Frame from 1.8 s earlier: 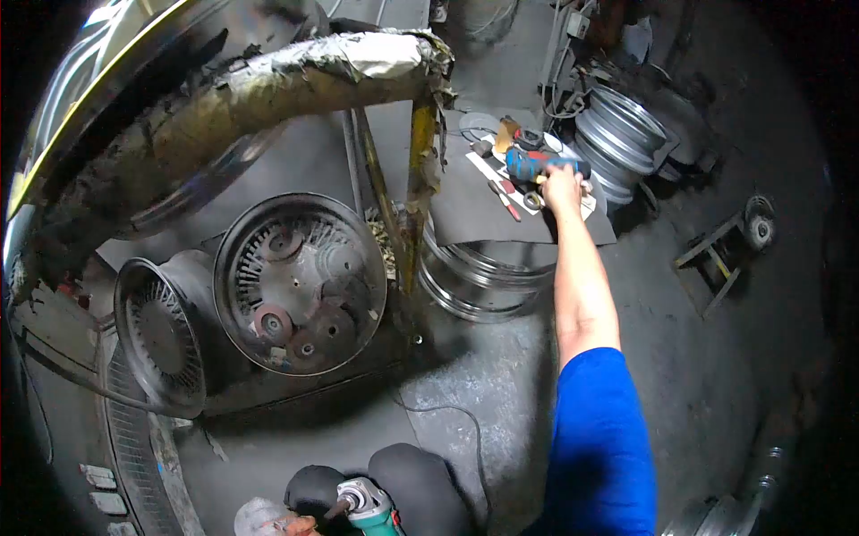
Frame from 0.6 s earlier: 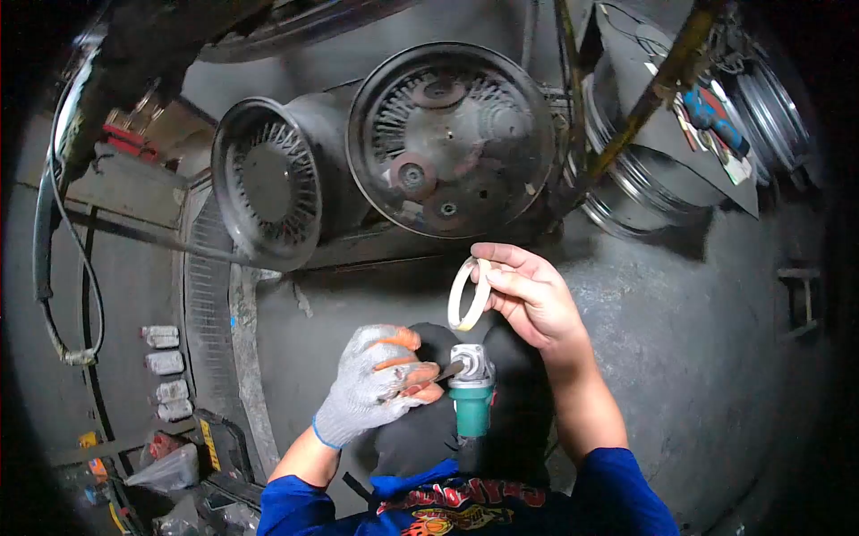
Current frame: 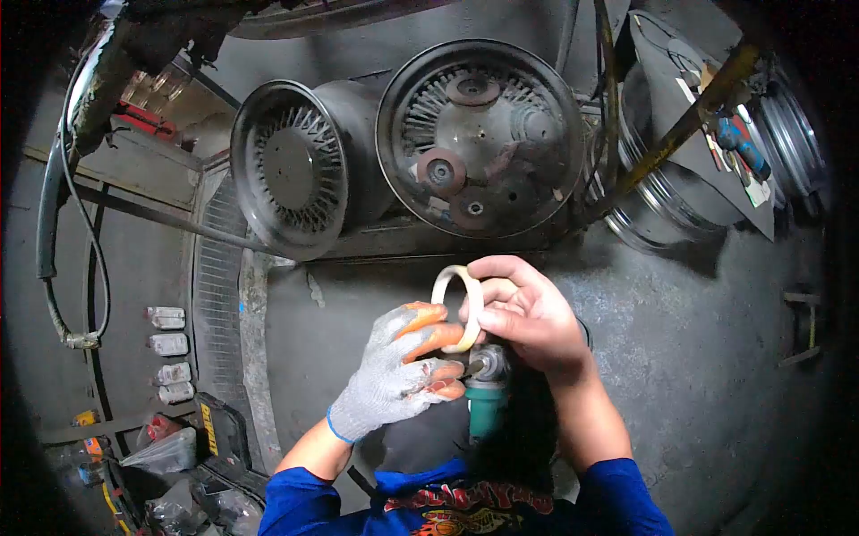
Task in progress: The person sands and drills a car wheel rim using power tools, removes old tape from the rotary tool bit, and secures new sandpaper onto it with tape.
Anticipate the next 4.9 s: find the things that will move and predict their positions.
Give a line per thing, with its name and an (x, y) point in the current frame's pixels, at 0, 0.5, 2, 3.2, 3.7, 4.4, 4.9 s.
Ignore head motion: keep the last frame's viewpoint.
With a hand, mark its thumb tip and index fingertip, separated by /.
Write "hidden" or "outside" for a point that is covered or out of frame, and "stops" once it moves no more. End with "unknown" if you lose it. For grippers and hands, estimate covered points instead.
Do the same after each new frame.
roll of masking tape: (456, 308) (454, 297) (451, 327) (446, 324) (444, 322) (442, 326) (444, 335)
teal rotary grinder: (486, 394) (484, 395) (494, 403) (495, 407) (490, 405) (490, 410) (495, 411)
left hand: (458, 398)/(461, 372) (457, 391)/(452, 370) (459, 386)/(456, 365) (454, 391)/(452, 372) stops
right hand: (484, 314)/(468, 269) (483, 330)/(476, 321) (472, 355)/(465, 339) (467, 353)/(478, 335) (468, 351)/(477, 337) (478, 359)/(485, 347) (451, 376)/(453, 357)

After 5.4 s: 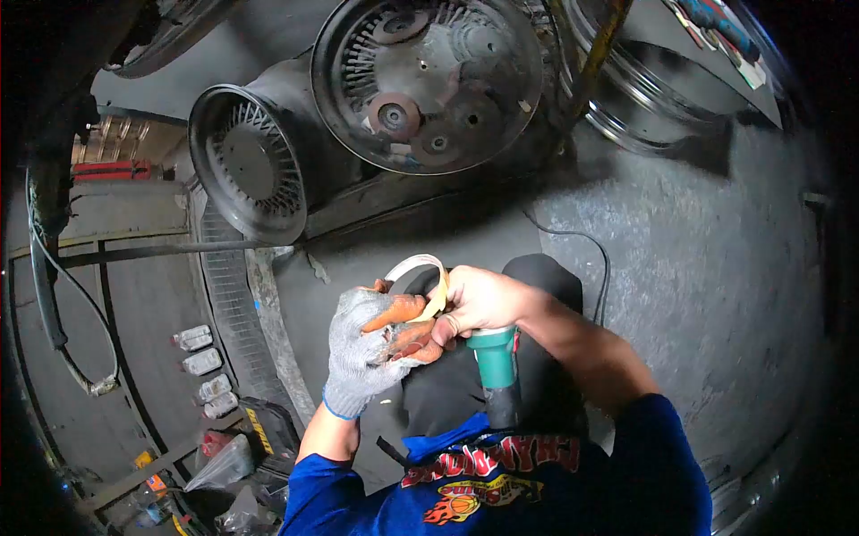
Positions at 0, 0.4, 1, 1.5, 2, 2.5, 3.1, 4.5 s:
roll of masking tape: (415, 288) (409, 298) (381, 320) (383, 314) (403, 294) (374, 313) (394, 279) (389, 317)
teal rotary grinder: (494, 355) (494, 359) (478, 361) (476, 365) (478, 365) (475, 368) (482, 353) (477, 359)
reddish sandpaper strip: (415, 344) (400, 335) (390, 311) (388, 311) (391, 314) (391, 314) (398, 317) (386, 310)
left hand: (434, 353)/(417, 323) (413, 349)/(409, 322) (388, 353)/(331, 320) (395, 335)/(346, 308) (400, 324)/(390, 301) (383, 326)/(349, 296) (397, 329)/(397, 315) (397, 329)/(391, 316)
right hand: (432, 344)/(419, 335) (420, 338)/(424, 332) (406, 310)/(415, 309) (404, 312)/(413, 308) (408, 314)/(414, 311) (402, 316)/(415, 308) (409, 320)/(424, 332) (405, 312)/(408, 302)

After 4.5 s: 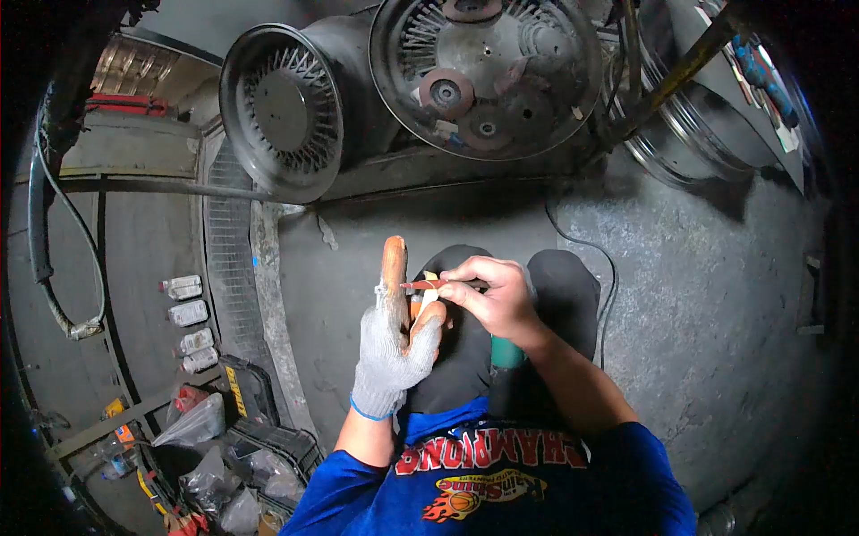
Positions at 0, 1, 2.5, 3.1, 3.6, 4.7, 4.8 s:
roll of masking tape: (427, 292) (436, 266) (447, 270) (410, 315) (410, 293) (406, 271) (406, 269)
reddish sandpaper strip: (421, 284) (419, 293) hidden (404, 276) (406, 273) (401, 289) (404, 288)
left hand: (435, 306)/(428, 291) (434, 305)/(429, 278) (468, 427)/(480, 300) (417, 344)/(417, 326) (416, 316)/(420, 315) (422, 303)/(422, 285) (421, 302)/(420, 282)

